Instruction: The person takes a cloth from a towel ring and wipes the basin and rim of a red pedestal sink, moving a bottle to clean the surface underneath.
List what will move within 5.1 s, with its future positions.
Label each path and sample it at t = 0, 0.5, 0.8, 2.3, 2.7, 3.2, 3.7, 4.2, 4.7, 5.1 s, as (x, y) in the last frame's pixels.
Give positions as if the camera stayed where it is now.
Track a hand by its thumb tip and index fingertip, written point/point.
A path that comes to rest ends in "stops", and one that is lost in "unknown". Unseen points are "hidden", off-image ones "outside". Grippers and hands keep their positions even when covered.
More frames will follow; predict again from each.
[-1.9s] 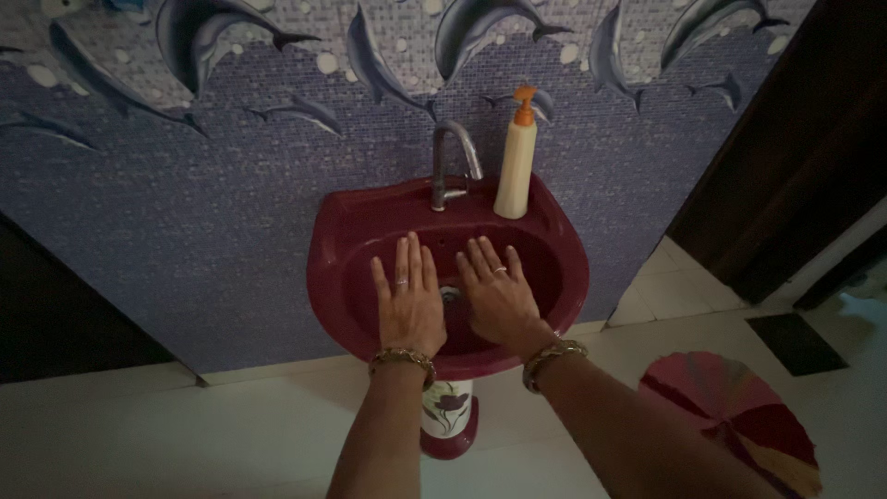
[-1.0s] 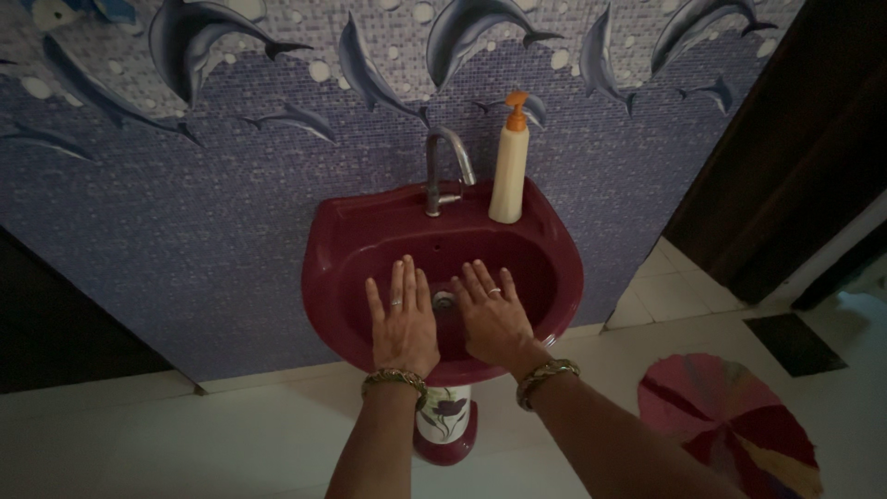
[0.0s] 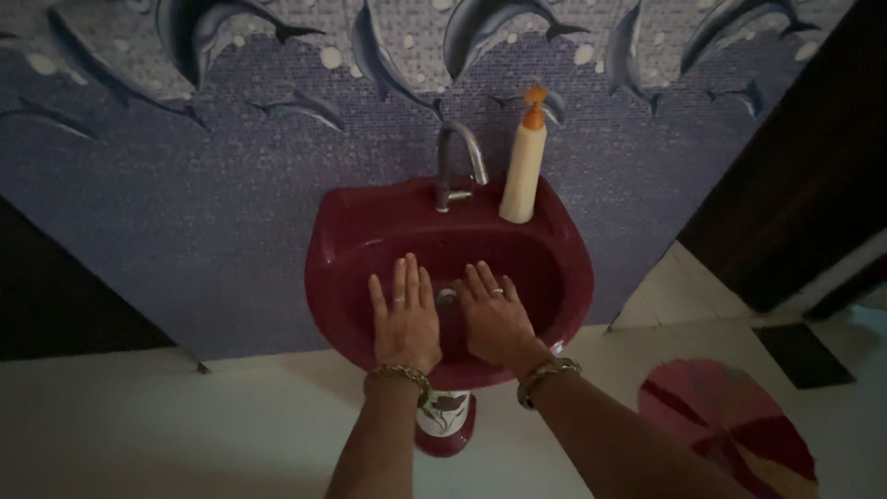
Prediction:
left hand: (419, 335)/(419, 269) (418, 287)/(423, 229) (422, 294)/(422, 294) (436, 287)/(425, 290) (444, 184)/(452, 200) (466, 144)/(482, 161) (452, 122)/(479, 126) (446, 123)/(454, 144) (464, 127)/(474, 139) (456, 125)/(462, 148)
right hand: (476, 323)/(460, 280) (462, 288)/(455, 248) (467, 284)/(481, 292) (478, 218)/(482, 219) (480, 204)/(472, 205) (517, 143)/(514, 145) (444, 130)/(445, 128) (444, 150)/(452, 147) (471, 145)/(465, 165) (470, 193)/(469, 209)

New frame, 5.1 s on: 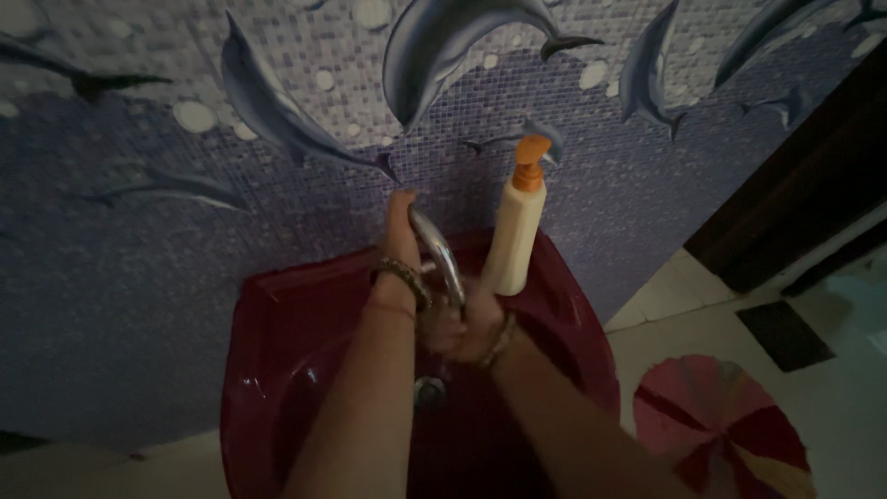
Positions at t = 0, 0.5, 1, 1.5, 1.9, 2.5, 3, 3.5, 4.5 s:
left hand: (411, 189)/(422, 205) (402, 213)/(461, 231) (403, 211)/(415, 220) (442, 224)/(403, 207) (439, 226)/(401, 209) (405, 194)/(426, 208) (404, 190)/(429, 206) (423, 176)/(431, 201) (407, 197)/(422, 214)
right hand: (443, 276)/(446, 303) (470, 257)/(463, 272) (443, 214)/(431, 207) (452, 278)/(455, 280) (432, 260)/(434, 257) (450, 238)/(441, 225) (437, 198)/(436, 225) (423, 210)/(432, 202) (459, 241)/(438, 275)

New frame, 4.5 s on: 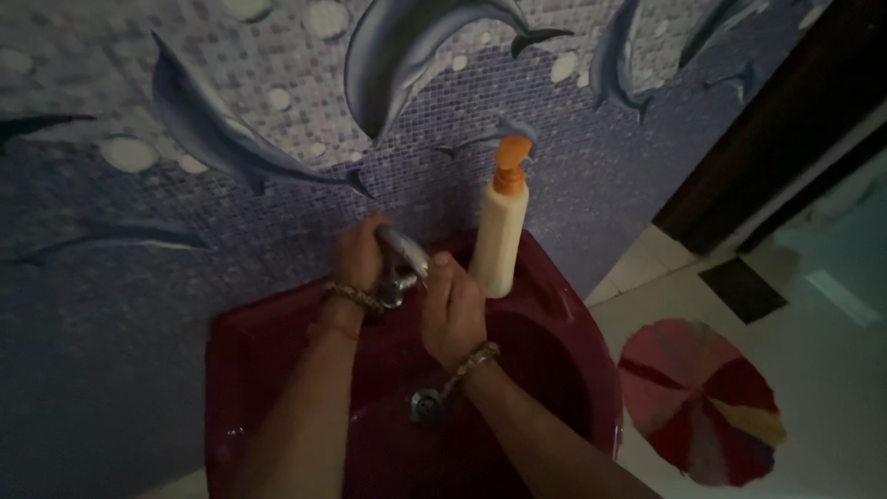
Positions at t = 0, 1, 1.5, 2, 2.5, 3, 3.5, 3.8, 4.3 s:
left hand: (376, 211)/(394, 227) (362, 204)/(386, 210) (365, 217)/(395, 224) (358, 215)/(391, 222) (348, 207)/(384, 213) (397, 253)/(389, 237) (396, 250)/(394, 237) (386, 237)/(393, 233) (370, 235)/(390, 235)
right hand: (442, 256)/(424, 293) (401, 246)/(407, 242) (360, 230)/(382, 233) (403, 263)/(404, 218) (353, 216)/(366, 254) (370, 248)/(382, 230) (374, 258)/(363, 214) (343, 243)/(358, 242) (356, 234)/(368, 238)

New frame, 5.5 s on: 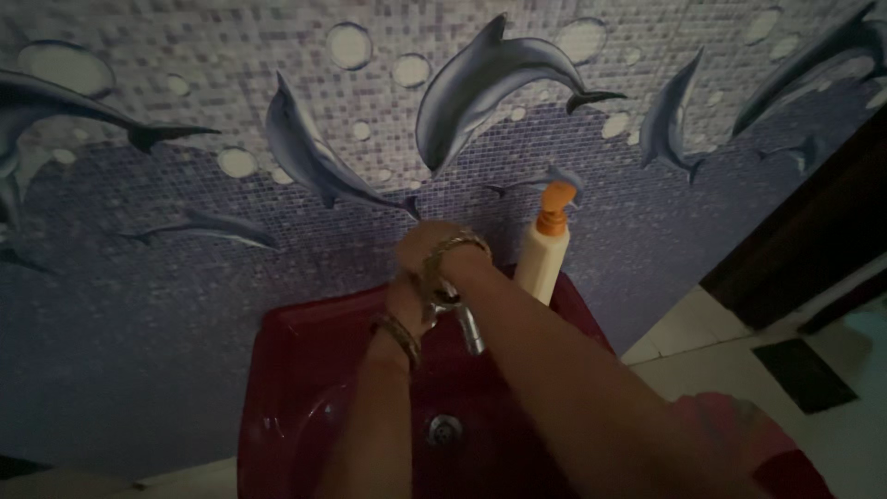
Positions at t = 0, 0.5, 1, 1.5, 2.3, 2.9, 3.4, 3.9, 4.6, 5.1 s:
left hand: (433, 262)/(447, 270) (429, 238)/(446, 252) (469, 226)/(470, 258) (427, 266)/(436, 278) (490, 236)/(475, 266) (433, 264)/(444, 276) (435, 268)/(441, 255) (410, 397)/(382, 335) (385, 388)/(369, 326) (339, 431)/(350, 348)
right hand: (420, 262)/(433, 269) (440, 247)/(442, 235) (479, 272)/(462, 295) (477, 272)/(461, 291) (478, 278)/(459, 289) (478, 281)/(462, 302) (497, 330)/(481, 336) (385, 378)/(374, 343) (380, 358)/(397, 321) (359, 399)/(352, 342)

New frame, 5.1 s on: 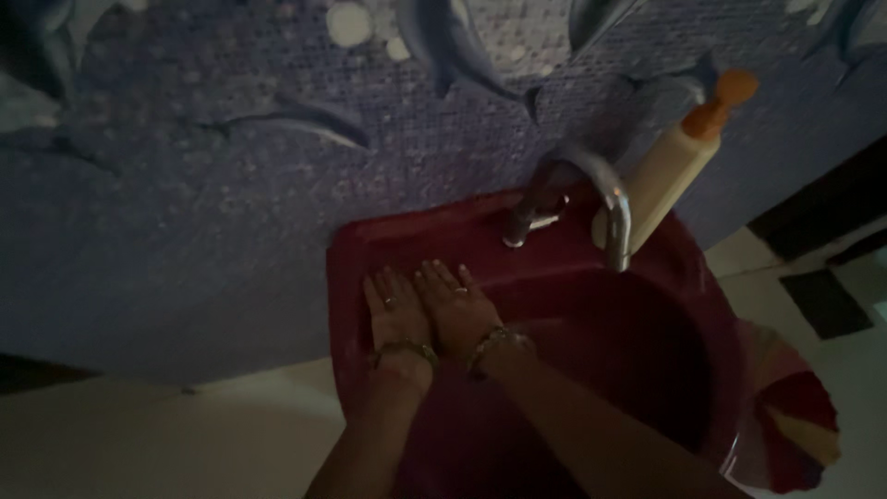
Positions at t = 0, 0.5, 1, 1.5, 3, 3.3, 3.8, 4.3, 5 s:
blue patterned cloth: hidden hidden hidden hidden outside outside outside outside (158, 56)
left hand: (408, 361)/(415, 278) (434, 359)/(406, 274) (435, 382)/(407, 291) (422, 332)/(397, 265) (116, 188)/(18, 131) outside outside outside (112, 54)/(122, 70)
right hand: (428, 329)/(417, 271) (440, 358)/(400, 270) (422, 357)/(408, 285) (443, 339)/(410, 260) (127, 177)/(103, 134) outside outside outside outside/(215, 34)

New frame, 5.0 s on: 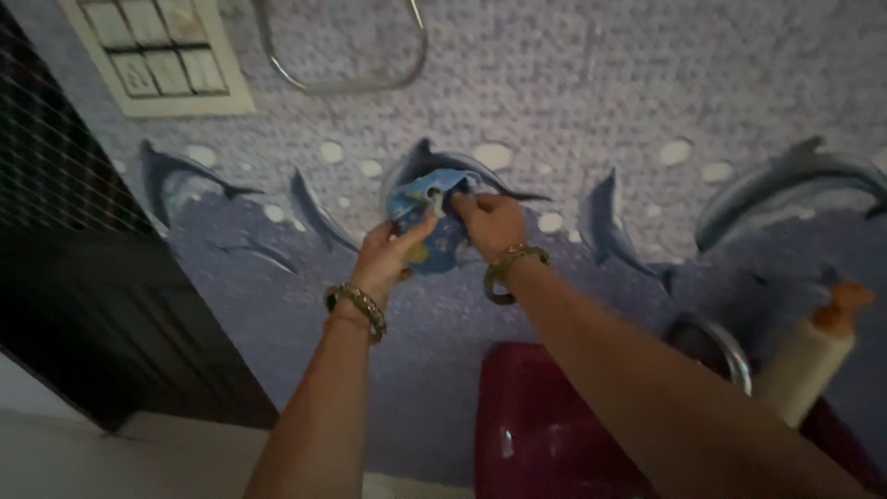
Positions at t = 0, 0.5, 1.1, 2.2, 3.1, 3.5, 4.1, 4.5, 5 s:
blue patterned cloth: (434, 219) (500, 302) (543, 392) (533, 367) (559, 374) (536, 374) (526, 370) (530, 375) (572, 376)
left hand: (431, 222)/(426, 226) (464, 276)/(466, 278) (524, 383)/(504, 356) (541, 413)/(532, 365) (545, 435)/(532, 417) (527, 419)/(520, 374) (535, 428)/(530, 370) (561, 433)/(536, 361) (576, 447)/(571, 381)
right hand: (457, 199)/(464, 213) (547, 278)/(554, 270) (583, 373)/(598, 371) (531, 414)/(528, 372) (561, 419)/(560, 370) (538, 425)/(527, 380) (533, 414)/(528, 366) (535, 406)/(523, 375) (579, 417)/(577, 386)

